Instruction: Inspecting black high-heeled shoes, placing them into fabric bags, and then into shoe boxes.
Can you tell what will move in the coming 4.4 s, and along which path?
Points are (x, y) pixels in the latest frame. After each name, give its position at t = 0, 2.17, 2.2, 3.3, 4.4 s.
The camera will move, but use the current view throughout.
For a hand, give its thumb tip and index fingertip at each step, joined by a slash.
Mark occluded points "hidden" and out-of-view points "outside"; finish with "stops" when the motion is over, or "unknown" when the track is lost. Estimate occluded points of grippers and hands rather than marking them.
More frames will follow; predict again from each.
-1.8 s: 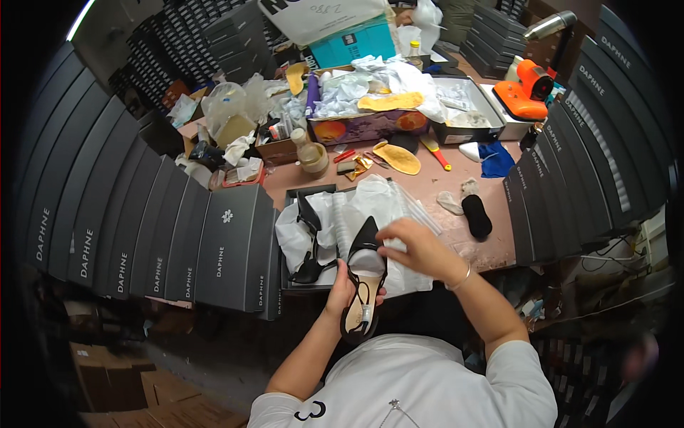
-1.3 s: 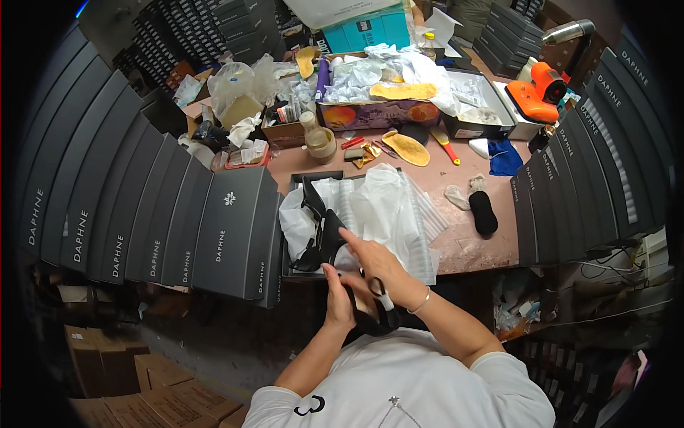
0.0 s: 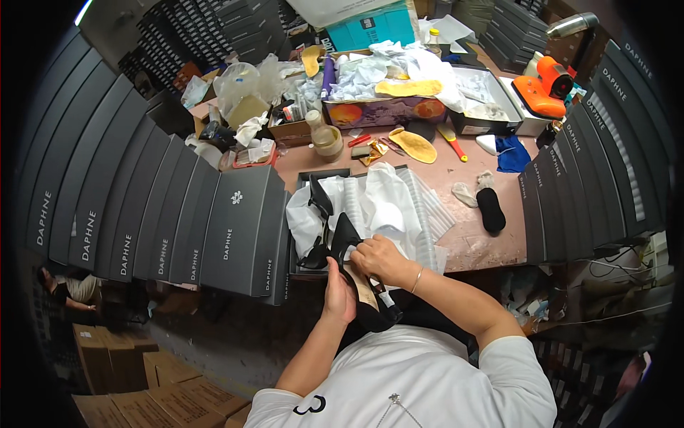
black high-heeled shoe: (359, 276) (353, 292) (352, 295) (352, 283) (349, 277)
white cardboard toe insert: (390, 234) (390, 234) (390, 234) (391, 201) (343, 255)
left hand: (323, 256)/(356, 251) (324, 240)/(333, 232) (321, 242)/(330, 233) (322, 272)/(357, 263) (339, 263)/(363, 267)
right hand: (362, 268)/(362, 262) (335, 261)/(338, 244) (331, 263)/(333, 241) (400, 220)/(398, 206) (389, 224)/(383, 210)

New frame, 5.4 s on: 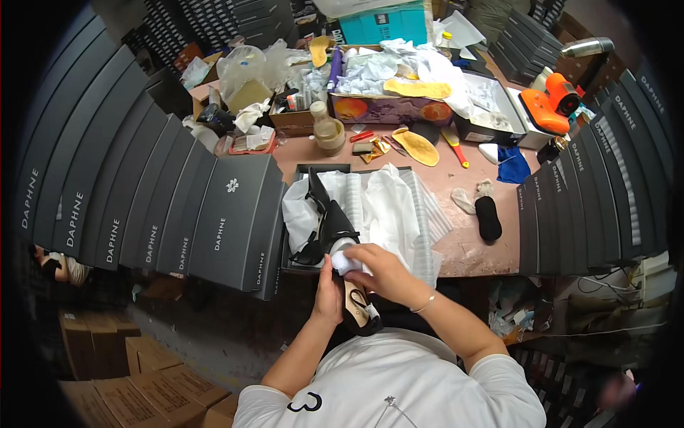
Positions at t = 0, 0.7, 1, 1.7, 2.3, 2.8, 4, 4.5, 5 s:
black high-heeled shoe: (348, 274) (362, 282) (324, 267) (341, 275) (342, 283) (348, 287) (351, 290) (338, 281) (334, 271)
left hand: (321, 256)/(354, 253) (351, 264)/(378, 273) (318, 246)/(347, 245) (347, 270)/(375, 262) (358, 262)/(382, 251) (353, 277)/(365, 273) (371, 284)/(373, 285) (354, 267)/(376, 256) (349, 255)/(370, 249)
right hand: (354, 271)/(351, 251) (352, 260)/(351, 213) (369, 302)/(365, 263) (354, 336)/(348, 321) (353, 339)/(350, 322) (352, 292)/(353, 247) (374, 288)/(376, 279) (377, 318)/(363, 308) (359, 323)/(339, 302)

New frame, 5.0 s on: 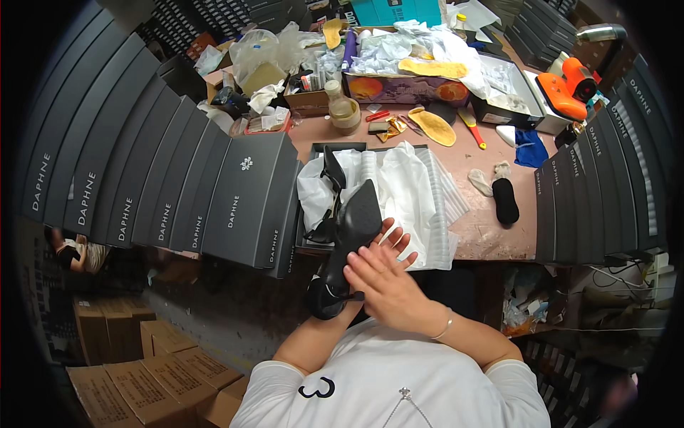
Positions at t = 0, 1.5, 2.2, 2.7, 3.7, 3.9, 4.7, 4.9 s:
black high-heeled shoe: (347, 248) (382, 254) (416, 246) (402, 254) (396, 171) (396, 190) (384, 241) (377, 247)
black oval sponge: (504, 201) (504, 201) (504, 201) (504, 201) (427, 183) (404, 178) (397, 237) (394, 239)
left hand: (364, 232)/(384, 226) (314, 234)/(344, 235) (418, 247)/(414, 230) (400, 271)/(399, 231) (397, 190)/(383, 150) (391, 211)/(386, 167) (377, 266)/(373, 220) (374, 272)/(370, 224)
right hand: (371, 302)/(351, 279) (460, 223)/(424, 222) (431, 230)/(407, 235) (419, 230)/(397, 238) (448, 119)/(445, 106) (422, 194)/(406, 175) (412, 260)/(396, 242) (409, 266)/(390, 253)

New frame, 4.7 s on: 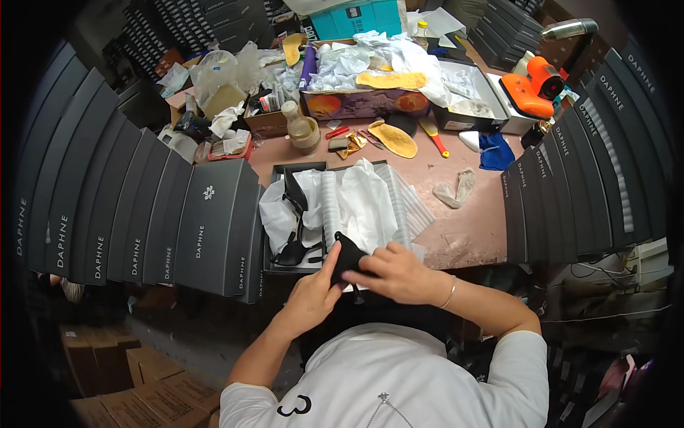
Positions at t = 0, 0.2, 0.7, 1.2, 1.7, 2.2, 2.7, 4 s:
black high-heeled shoe: (345, 263) (339, 269) (336, 274) (341, 284) (341, 283) (333, 268) (366, 302) (401, 275)
black oval sponge: (356, 260) (352, 262) (373, 251) (350, 278) (382, 268) (441, 183) (446, 189) (446, 189)
left hand: (340, 288)/(332, 243) (338, 294)/(330, 248) (335, 295)/(324, 251) (341, 306)/(333, 263) (339, 297)/(335, 255) (314, 245)/(312, 216) (367, 312)/(392, 292) (318, 219)/(320, 207)
right hand: (375, 280)/(356, 264) (371, 286)/(351, 275) (384, 262)/(376, 242) (358, 302)/(347, 289) (385, 282)/(376, 262) (439, 189)/(443, 171) (396, 308)/(360, 272) (436, 309)/(407, 261)

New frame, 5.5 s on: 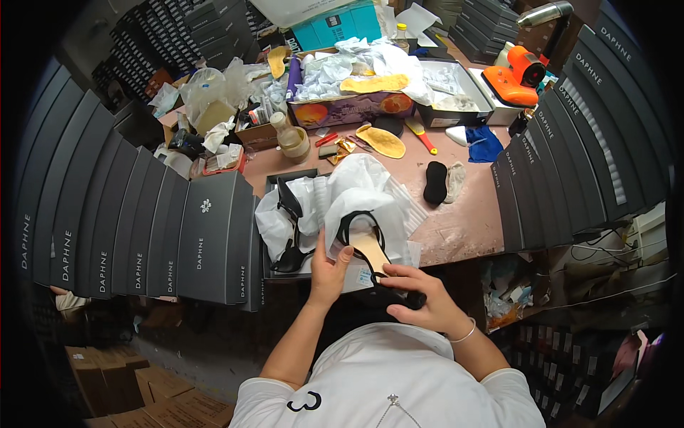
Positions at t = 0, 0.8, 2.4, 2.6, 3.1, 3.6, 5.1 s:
black high-heeled shoe: (372, 257) (340, 280) (375, 249) (378, 245) (385, 251) (421, 223) hidden
white fabric shoe bag: (366, 203) (386, 236) (340, 212) (346, 224) (346, 219) (427, 230) (460, 215)
left hand: (347, 245)/(334, 224) (347, 254)/(365, 250) (317, 233)/(315, 202) (326, 232)/(335, 203) (334, 219)/(338, 197) (436, 308)/(452, 288) (444, 294)/(436, 259)
right hand: (388, 313)/(382, 281) (354, 336)/(355, 319) (437, 232)/(395, 240) (432, 233)/(400, 232) (434, 242)/(394, 241) (437, 247)/(421, 229) (449, 255)/(439, 238)

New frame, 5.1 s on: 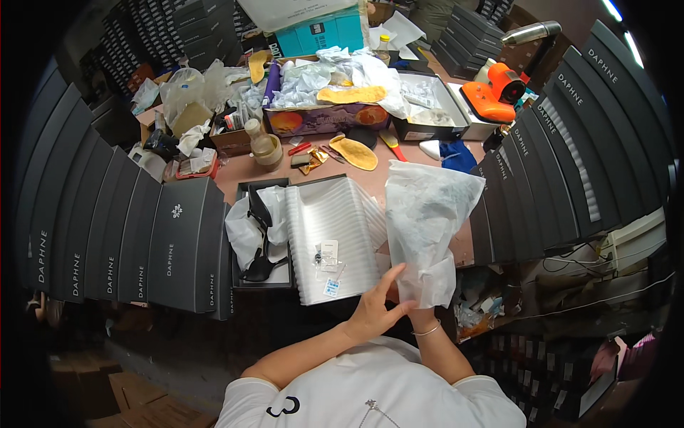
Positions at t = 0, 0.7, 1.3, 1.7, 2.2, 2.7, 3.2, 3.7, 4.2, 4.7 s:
black high-heeled shoe: (261, 233) (252, 227) (370, 240) (309, 273) (326, 300) (326, 297) hidden hidden hidden hidden
white fabric shoe bag: (427, 230) (436, 221) (433, 224) (433, 224) (433, 224) (433, 224) (433, 224) (433, 224) (446, 214) (455, 229)
white fabric shoe bag: (246, 225) (246, 225) (261, 219) (271, 210) (300, 256) (299, 256) (330, 250) (278, 249) (378, 235) (393, 249)
small clear packet of heel tips: (322, 257) (322, 257) (322, 257) hidden hidden hidden hidden hidden hidden (327, 223)
left hand: (411, 306)/(403, 272) (262, 249)/(255, 245) (274, 194)/(260, 195) (277, 223)/(281, 219) (306, 243)/(300, 216) (302, 249)/(306, 231) (354, 339)/(367, 329) (261, 276)/(267, 261) (328, 300)/(327, 283) (315, 234)/(320, 225)
right hand: (416, 269)/(407, 252) (431, 260)/(429, 252) (381, 290)/(363, 274) (335, 304)/(322, 284) (377, 286)/(334, 279) (389, 295)/(340, 286) (325, 261)/(319, 246) (296, 298)/(293, 263) (413, 237)/(403, 216) (430, 248)/(419, 227)

